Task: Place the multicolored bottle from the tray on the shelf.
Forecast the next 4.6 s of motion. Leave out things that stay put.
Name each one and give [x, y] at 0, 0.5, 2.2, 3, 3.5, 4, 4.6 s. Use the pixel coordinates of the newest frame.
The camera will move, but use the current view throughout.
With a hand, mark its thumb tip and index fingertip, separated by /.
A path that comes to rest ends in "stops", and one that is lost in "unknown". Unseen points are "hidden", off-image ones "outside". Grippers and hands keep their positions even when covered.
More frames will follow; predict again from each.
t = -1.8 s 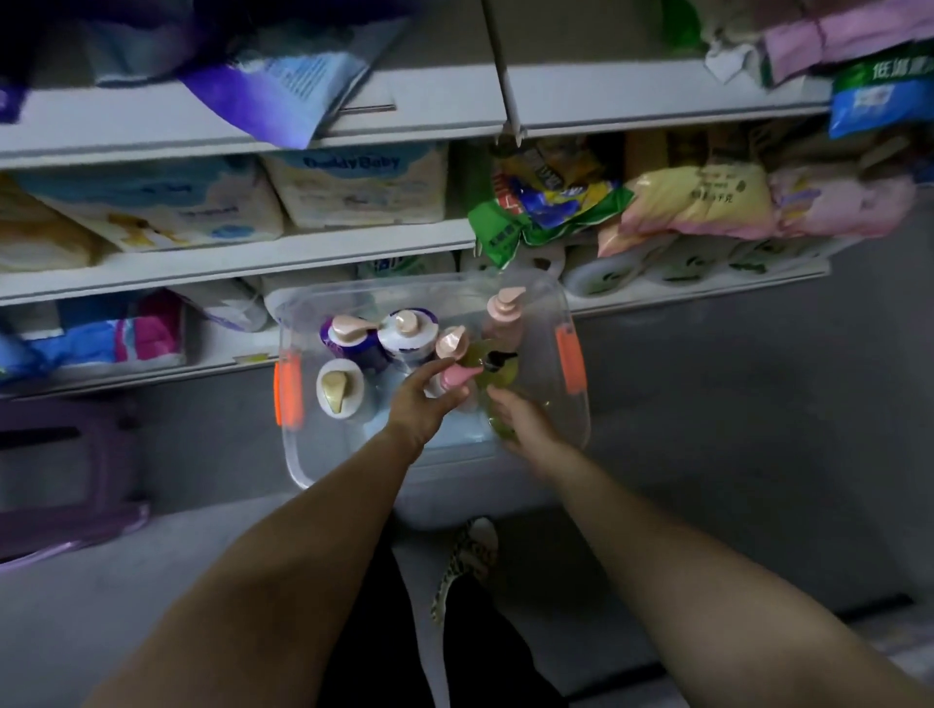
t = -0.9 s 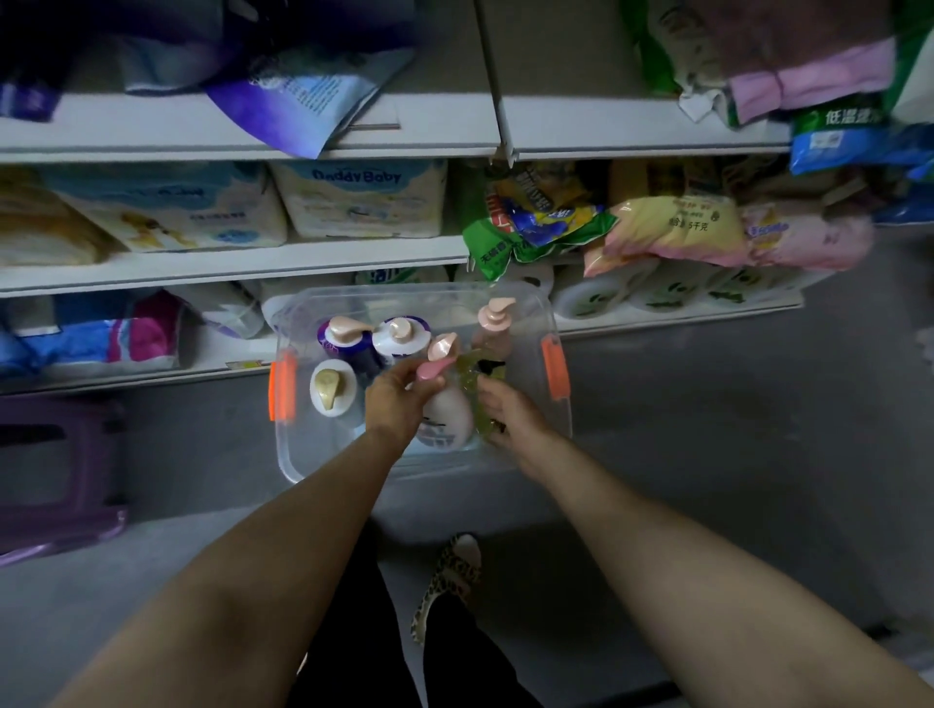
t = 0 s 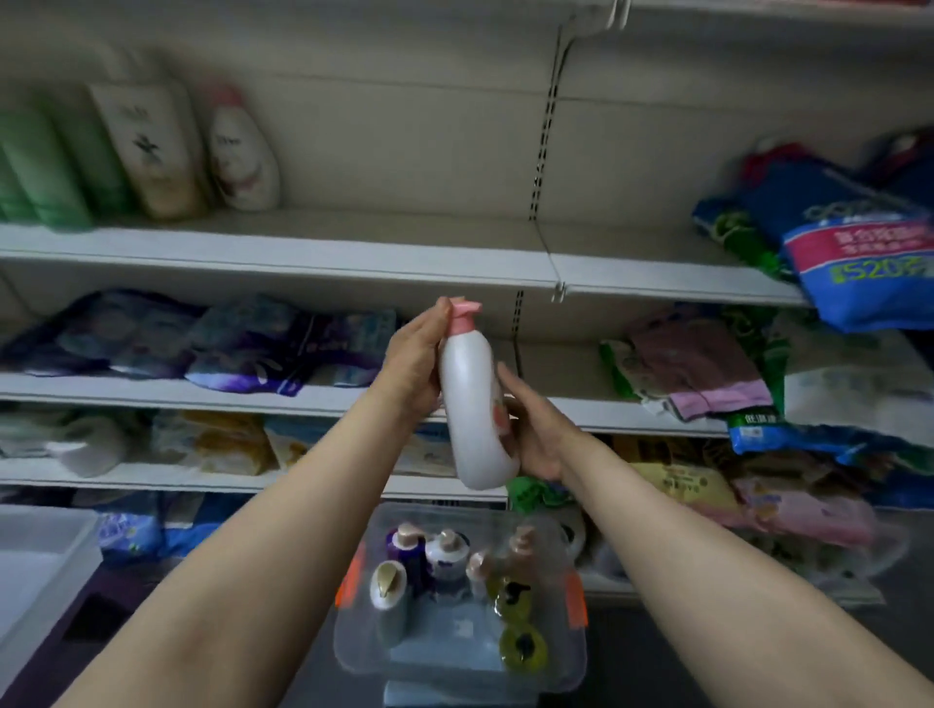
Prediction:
white Dove bottle with pink pump: [476, 401] [448, 253] [231, 173] [219, 168] stops
left hand: [453, 302]/[473, 313] [451, 262]/[425, 225] [204, 199]/[203, 203] [383, 259]/[386, 265] [500, 469]/[492, 470] [514, 592]/[503, 591] [536, 634]/[515, 619]
right hand: [494, 368]/[468, 401] [469, 241]/[460, 261] [246, 178]/[241, 188] [437, 248]/[436, 263] [541, 442]/[532, 455] [559, 561]/[552, 570] [565, 593]/[566, 577]

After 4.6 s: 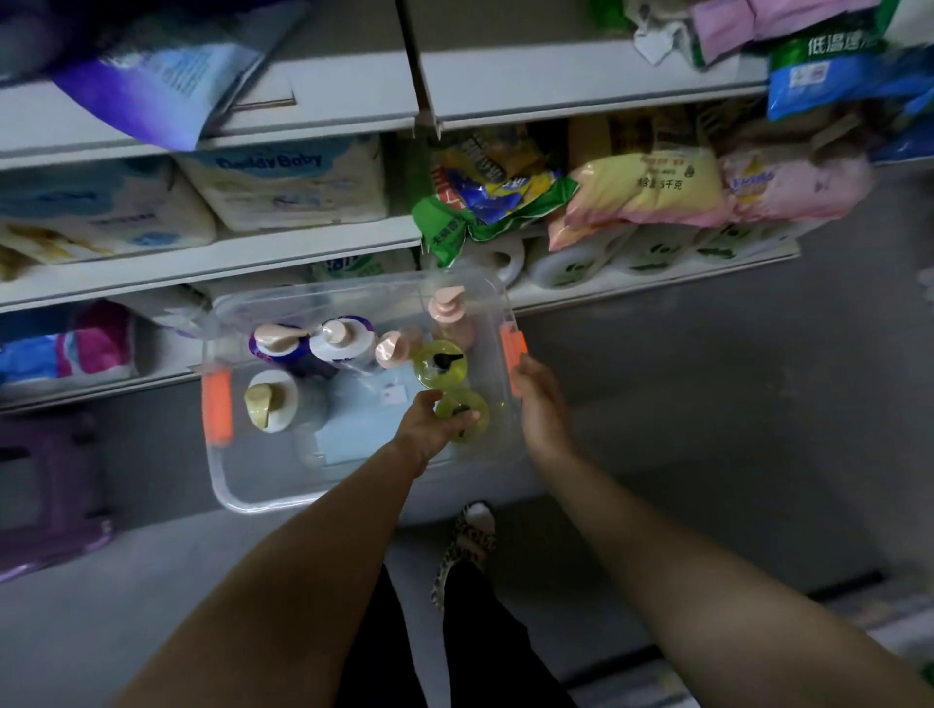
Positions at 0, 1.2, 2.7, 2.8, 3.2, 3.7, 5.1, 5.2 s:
yellow bottle with black pump: [463, 413] [447, 371] hidden hidden hidden hidden hidden hidden
left hand: [476, 415]/[450, 396] [429, 314]/[424, 310] unknown
right hand: [509, 375]/[510, 358] [477, 320]/[441, 342] unknown

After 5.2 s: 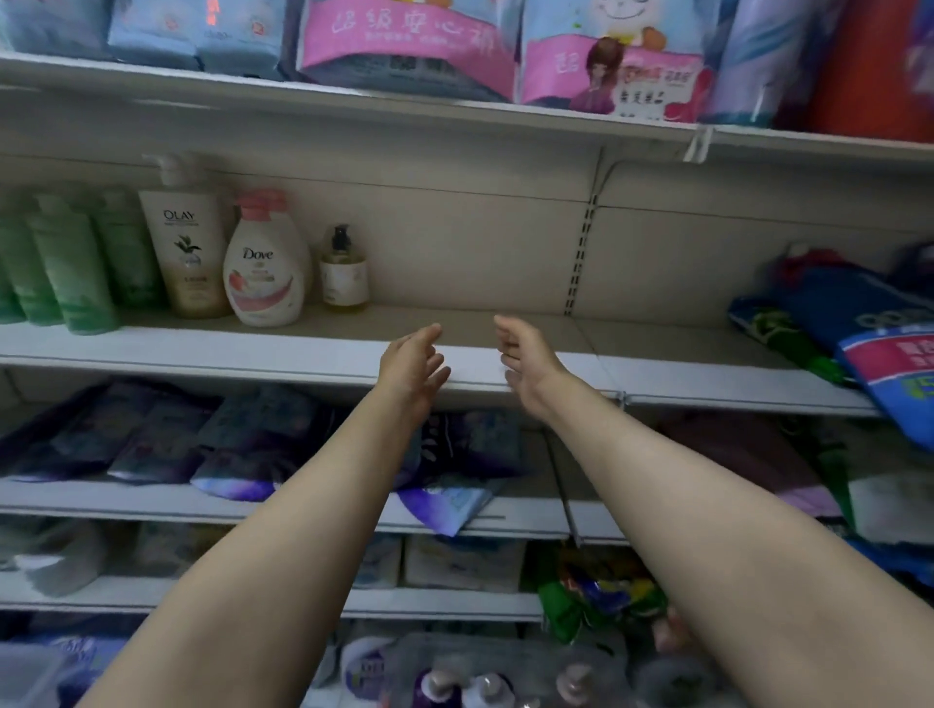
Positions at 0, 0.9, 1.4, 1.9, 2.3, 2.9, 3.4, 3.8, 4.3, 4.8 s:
yellow bottle with black pump: hidden outside outside outside outside outside outside [592, 616] [566, 437] [490, 331]
left hand: [440, 330]/[436, 337] outside/[546, 704] outside outside outside outside outside [603, 539]/[586, 560] [538, 356]/[529, 386] [466, 306]/[443, 314]
right hand: [489, 323]/[490, 334] [616, 670]/[609, 681] outside outside outside outside outside [633, 572]/[596, 589] [615, 396]/[548, 424] [554, 311]/[498, 330]

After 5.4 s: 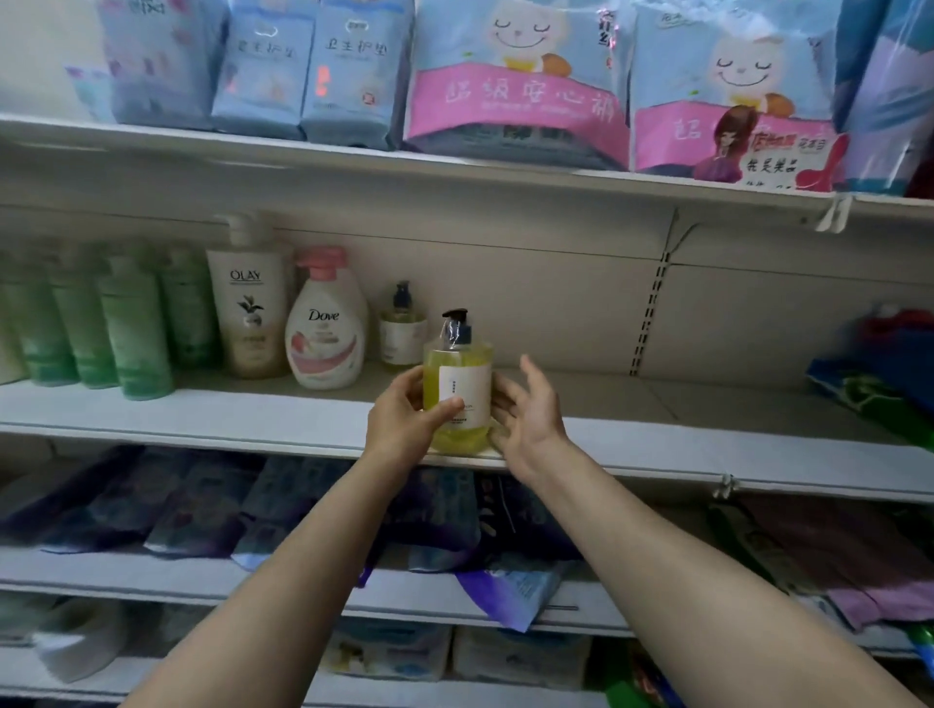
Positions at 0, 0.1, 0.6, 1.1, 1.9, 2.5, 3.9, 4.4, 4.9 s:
yellow bottle with black pump: [457, 391] [445, 388] [405, 363] [394, 358] stops
slim pink pump bottle: outside outside outside outside outside outside outside outside [758, 673]
left hand: [462, 400]/[431, 370] [446, 397]/[412, 370] [395, 375]/[379, 368] [387, 370]/[370, 368] [650, 489]/[639, 494] outside outside outside [806, 571]/[795, 577]
right hand: [517, 358]/[477, 374] [498, 361]/[462, 375] [448, 357]/[418, 365] [436, 345]/[416, 351] [704, 478]/[681, 481] outside outside outside [815, 662]/[772, 697]

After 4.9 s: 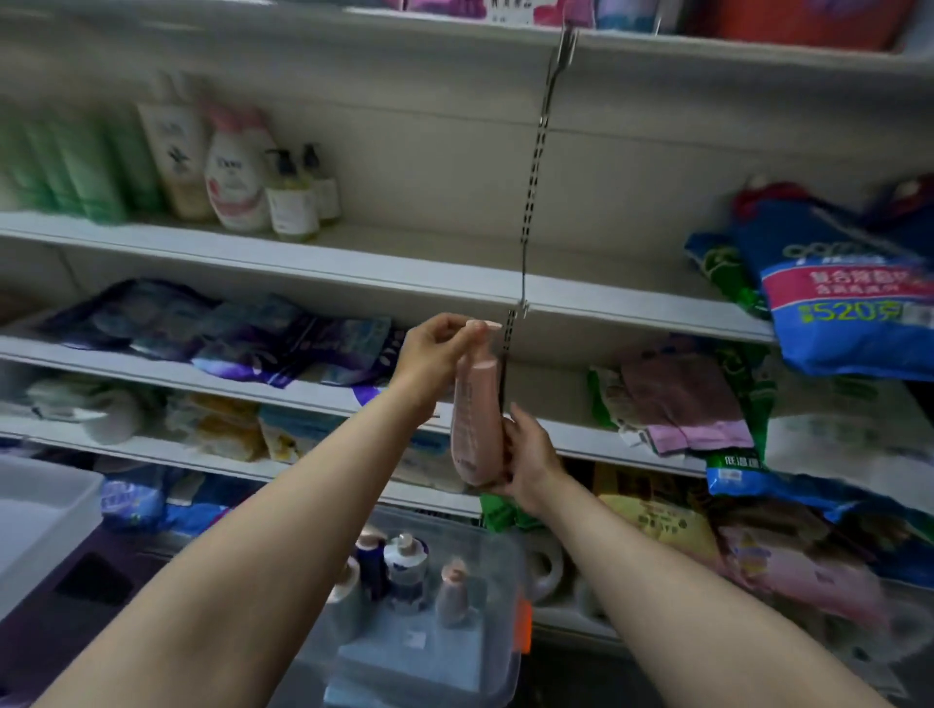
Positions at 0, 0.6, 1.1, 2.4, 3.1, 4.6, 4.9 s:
slim pink pump bottle: [477, 412] [442, 300] [370, 216] [354, 168] [356, 170] [351, 179] [351, 179]
left hand: [480, 324]/[480, 332] [471, 318]/[427, 272] [379, 248]/[370, 225] [364, 199]/[347, 191] [348, 212]/[343, 212] [328, 226]/[338, 243] [365, 304]/[368, 316]
right hand: [514, 405]/[475, 421] [496, 300]/[442, 323] [430, 213]/[392, 232] [377, 193]/[363, 196] [372, 197]/[364, 196] [378, 237]/[379, 242] [414, 306]/[406, 306]

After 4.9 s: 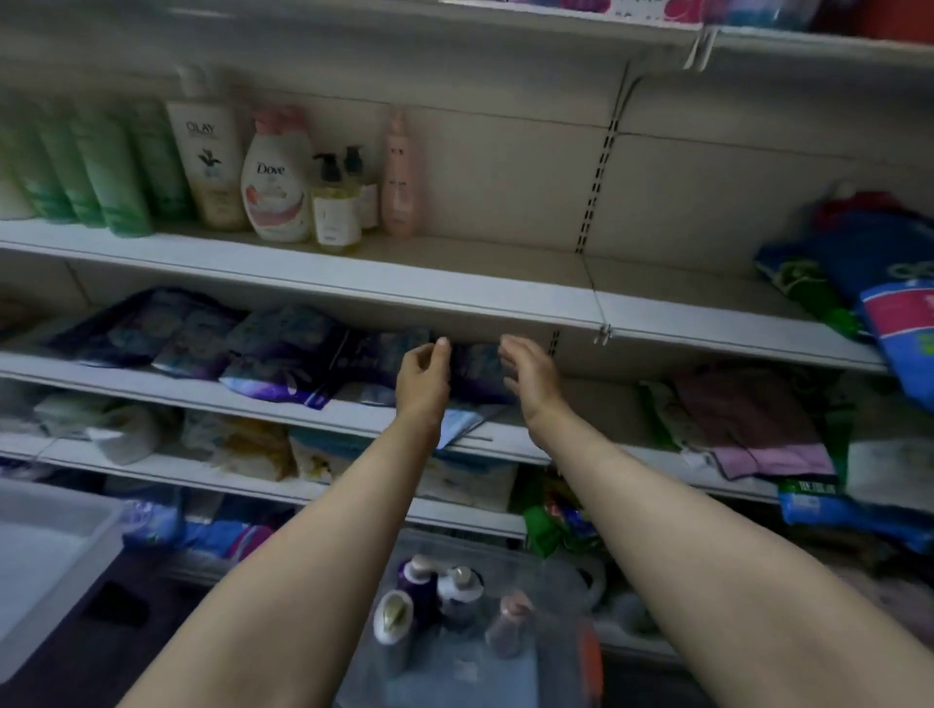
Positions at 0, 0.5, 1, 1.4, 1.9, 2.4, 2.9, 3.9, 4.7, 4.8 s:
slim pink pump bottle: [509, 623] [509, 623] [519, 614] [519, 617] [516, 630] [538, 630] [552, 467] [431, 224] [398, 203] [395, 201]
left hand: [444, 340]/[442, 351] [518, 533]/[502, 533] [533, 611]/[511, 589] [536, 618]/[524, 591] [532, 639]/[527, 619] [541, 575]/[544, 567] [556, 390]/[570, 396] [461, 266]/[432, 215] [388, 237]/[388, 238] [383, 235]/[382, 236]
right hand: [500, 343]/[492, 343] [566, 525]/[557, 538] [584, 619]/[576, 615] [575, 622]/[578, 627] [573, 613]/[577, 620] [569, 599]/[556, 603] [589, 460]/[558, 471] [492, 232]/[451, 241] [430, 215]/[407, 222] [425, 219]/[403, 220]

